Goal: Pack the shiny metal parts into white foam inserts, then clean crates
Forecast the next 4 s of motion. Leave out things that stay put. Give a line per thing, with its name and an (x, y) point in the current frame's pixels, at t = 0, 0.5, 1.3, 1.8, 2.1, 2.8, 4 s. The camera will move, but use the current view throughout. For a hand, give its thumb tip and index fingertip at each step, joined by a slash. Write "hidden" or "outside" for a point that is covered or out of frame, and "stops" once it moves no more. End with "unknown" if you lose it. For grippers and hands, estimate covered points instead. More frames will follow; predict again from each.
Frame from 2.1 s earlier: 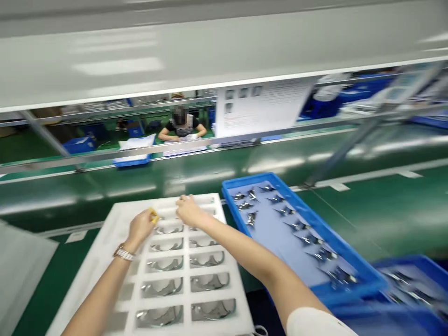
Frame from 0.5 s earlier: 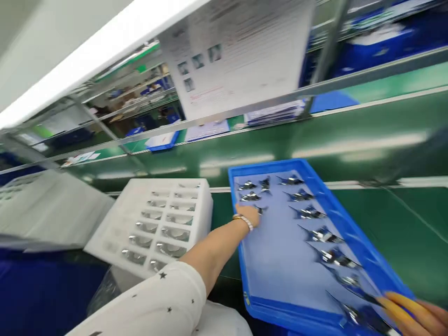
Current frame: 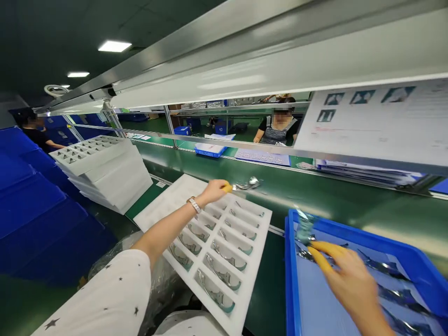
shiny curved metal part: (247, 185) (193, 187) (197, 192) (194, 188) (194, 179) (197, 184) hidden
shiny curved metal part: (305, 231) (219, 193) (214, 193) (210, 193) hidden hidden hidden
left hand: (228, 190)/(229, 195) (181, 194)/(183, 198) (181, 198)/(183, 201) (181, 190)/(177, 193) (184, 179)/(179, 181) (182, 180)/(186, 180) (224, 185)/(225, 188)
right hand: (293, 238)/(290, 233) (228, 197)/(227, 202) unknown

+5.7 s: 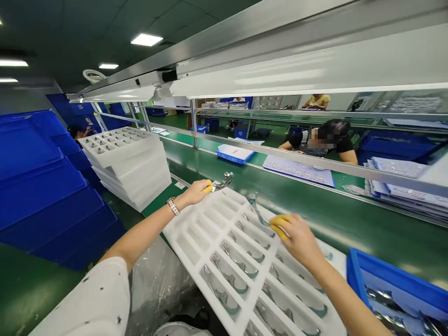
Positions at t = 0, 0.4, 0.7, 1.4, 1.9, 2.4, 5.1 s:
shiny curved metal part: (223, 182) (204, 188) (211, 190) (219, 201) (221, 206) (219, 211) hidden
shiny curved metal part: (260, 213) (227, 202) (229, 205) (224, 202) (219, 199) stops
left hand: (212, 187)/(209, 193) (194, 193)/(193, 198) (203, 195)/(202, 199) (210, 198)/(206, 198) (214, 194)/(211, 198) (211, 194)/(214, 197) outside
right hand: (276, 228)/(271, 228) (240, 205)/(239, 211) (244, 208)/(239, 213) (233, 207)/(233, 209) (233, 217)/(233, 221) (233, 219)/(231, 220) unknown

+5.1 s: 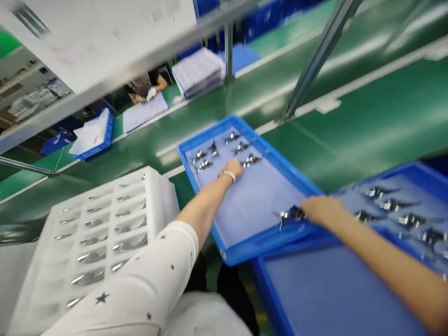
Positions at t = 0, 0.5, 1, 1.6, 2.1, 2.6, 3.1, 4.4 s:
shiny curved metal part: (251, 161) (227, 184) (53, 219) (38, 240) (48, 233) (50, 234) (50, 233) (42, 266)
shiny curved metal part: (290, 216) (203, 223) (76, 233) (69, 251) (72, 255) (73, 240) (68, 249) hidden
left hand: (242, 167)/(241, 168) (196, 177)/(196, 180) (9, 252)/(18, 253) (16, 264)/(25, 265) (30, 258)/(36, 259) (33, 257)/(40, 257) (34, 257)/(41, 256) (14, 283)/outside

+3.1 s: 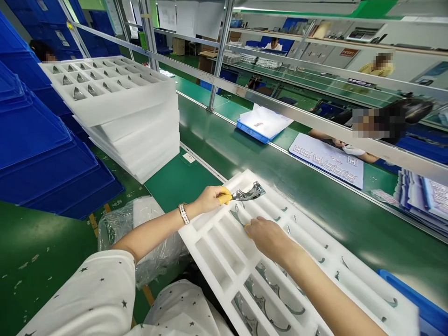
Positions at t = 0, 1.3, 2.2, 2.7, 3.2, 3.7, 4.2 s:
shiny curved metal part: (249, 193) (247, 231) (234, 233) stops
left hand: (230, 198)/(230, 201) (227, 216)/(220, 216) (230, 210)/(227, 213) (229, 208)/(230, 209) (247, 192)/(244, 188) outside outside/(393, 332)
right hand: (262, 233)/(254, 239) (264, 245)/(258, 249) (256, 247)/(249, 258) (247, 251)/(242, 255) outside/(373, 334) outside outside

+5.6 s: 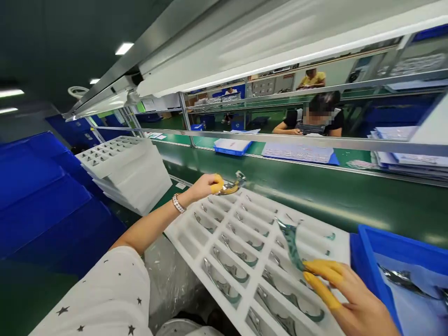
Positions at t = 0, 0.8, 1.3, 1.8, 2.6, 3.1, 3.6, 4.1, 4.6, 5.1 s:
shiny curved metal part: (232, 185) (182, 207) (185, 209) (187, 229) (186, 239) (185, 234) (186, 238) (187, 244) stops
shiny curved metal part: (291, 245) (195, 231) (197, 234) (192, 231) (183, 227) (183, 227) (183, 227) (183, 227) (183, 227) (192, 230)
left hand: (221, 189)/(219, 191) (177, 212)/(177, 216) (178, 210)/(178, 215) (170, 222)/(166, 222) (181, 212)/(183, 217) (181, 213)/(184, 216) (181, 215)/(184, 216) (182, 215)/(185, 216) (183, 219)/(187, 220) (190, 219)/(187, 221)
right hand: (310, 280)/(306, 270) (204, 240)/(204, 246) (208, 235)/(206, 243) (193, 228)/(187, 218) (193, 247)/(190, 256) (193, 243)/(192, 249) (195, 245)/(193, 255) (205, 247)/(200, 257) (206, 232)/(208, 242) (212, 235)/(209, 243)

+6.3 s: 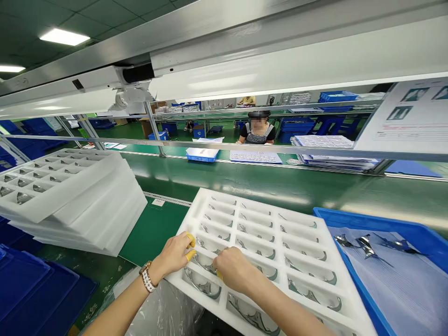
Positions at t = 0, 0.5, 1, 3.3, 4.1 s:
shiny curved metal part: (344, 242) (344, 242) (344, 242) (206, 207) (105, 297)
shiny curved metal part: (400, 245) (400, 245) (400, 245) (313, 220) (192, 242)
left hand: (191, 251)/(192, 249) (190, 248)/(189, 244) (241, 227)/(234, 224) (204, 214)/(198, 208) (84, 308)/(89, 306)
right hand: (226, 270)/(224, 275) (363, 286)/(345, 282) outside (334, 253)/(323, 245) (191, 226)/(192, 238)

